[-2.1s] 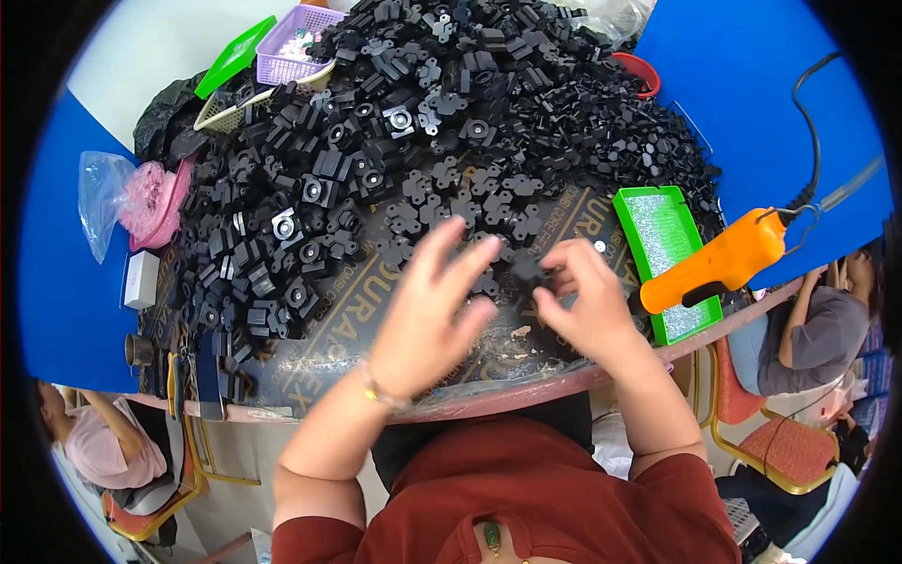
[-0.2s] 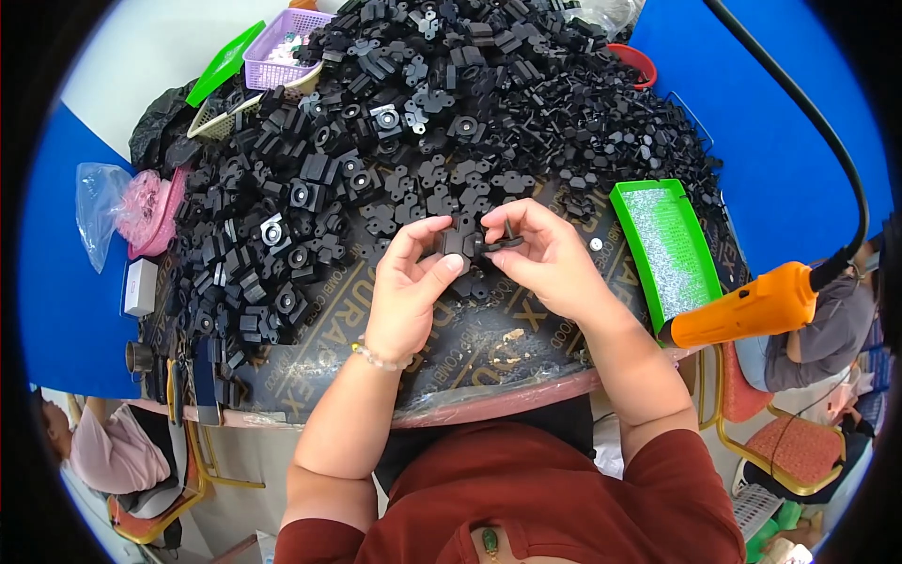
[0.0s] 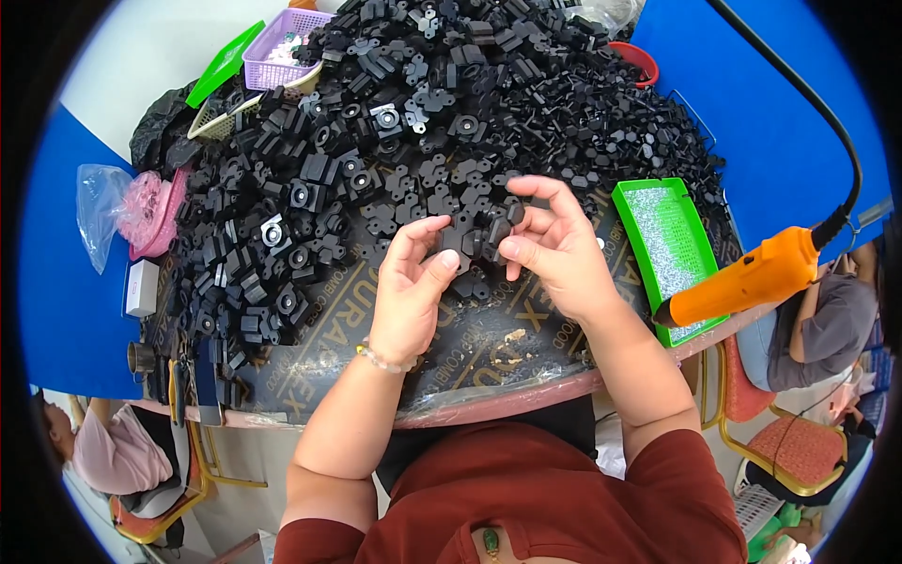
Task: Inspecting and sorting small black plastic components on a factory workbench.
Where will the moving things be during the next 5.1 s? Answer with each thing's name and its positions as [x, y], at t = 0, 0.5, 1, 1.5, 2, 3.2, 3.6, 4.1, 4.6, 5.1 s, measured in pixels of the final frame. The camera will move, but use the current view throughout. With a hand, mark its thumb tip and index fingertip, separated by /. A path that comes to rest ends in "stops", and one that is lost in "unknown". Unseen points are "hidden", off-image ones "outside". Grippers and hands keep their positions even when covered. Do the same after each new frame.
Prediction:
small black plastic insert: [500, 234] [493, 246] [498, 250] [487, 249] [495, 257] hidden hidden hidden hidden hidden
black plastic housing: hidden hidden hidden hidden hidden [362, 142] [440, 230] [440, 237] [453, 244] [467, 250]
small black plastic insert: hidden hidden hidden hidden hidden hidden hidden [521, 220] [480, 255] [495, 258]
left hand: [462, 260]/[450, 219] [464, 268]/[457, 230] [470, 273]/[471, 237] [463, 267]/[455, 230] [473, 277]/[457, 227] [366, 158]/[355, 123] [427, 234]/[431, 210] [437, 243]/[435, 204] [445, 244]/[445, 208] [458, 255]/[458, 215]
right hand: [503, 242]/[503, 198] [496, 257]/[486, 219] [511, 248]/[497, 234] [486, 284]/[483, 209] [486, 296]/[484, 221] [579, 219]/[581, 196] [582, 214]/[584, 204] [537, 217]/[523, 192] [506, 264]/[487, 260] [503, 271]/[502, 246]

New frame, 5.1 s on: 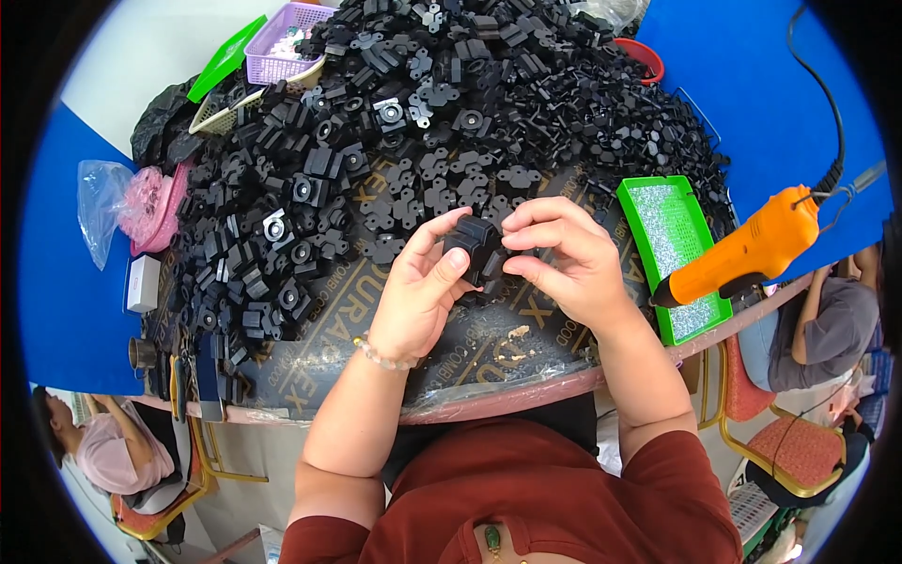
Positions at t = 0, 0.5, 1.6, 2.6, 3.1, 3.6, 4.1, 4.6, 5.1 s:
black plastic housing: hidden hidden hidden [426, 222] [462, 232] [456, 232] [452, 231] [372, 301] [385, 294]
small black plastic insert: hidden hidden hidden hidden [546, 190] [492, 225] [467, 239] hidden hidden
left hand: [463, 250]/[463, 210] [465, 254]/[468, 209] [502, 285]/[463, 217] [410, 225]/[401, 191] [441, 240]/[442, 195] [461, 245]/[446, 199] [457, 249]/[439, 196] [387, 330]/[383, 301] [333, 262]/[335, 227]
right hand: [508, 267]/[507, 242] [506, 272]/[508, 245] [571, 202]/[558, 183] [519, 165]/[517, 163] [548, 179]/[561, 179] [492, 241]/[501, 219] [476, 259]/[476, 244] [605, 199]/[611, 186] [592, 223]/[598, 209]

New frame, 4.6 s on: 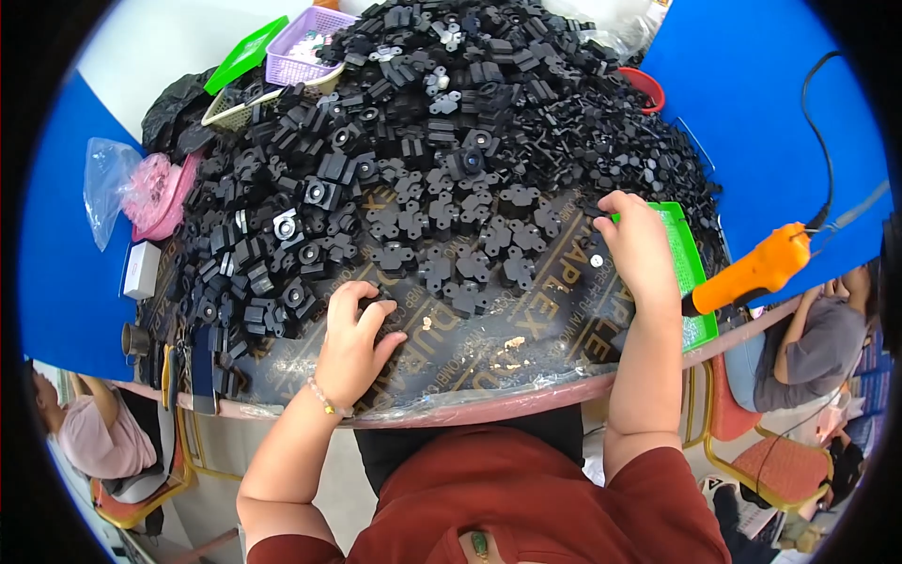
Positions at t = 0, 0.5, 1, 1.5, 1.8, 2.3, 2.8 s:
black plastic housing: hidden [335, 241] [446, 262] [445, 277] [461, 274] [467, 277] [383, 295]
small black plastic insert: hidden hidden [525, 248] [505, 286] [488, 297] [492, 291] [401, 299]
left hand: [388, 334]/[388, 306] [339, 265]/[344, 231] [437, 264]/[435, 233] [416, 258]/[445, 232] [443, 283]/[452, 233] [451, 288]/[457, 234] [417, 318]/[381, 249]
right hand: [601, 222]/[608, 210] [587, 244]/[594, 232] [539, 263]/[536, 241] [519, 294]/[513, 279] [506, 295]/[493, 288] [509, 293]/[501, 283] [514, 311]/[520, 292]

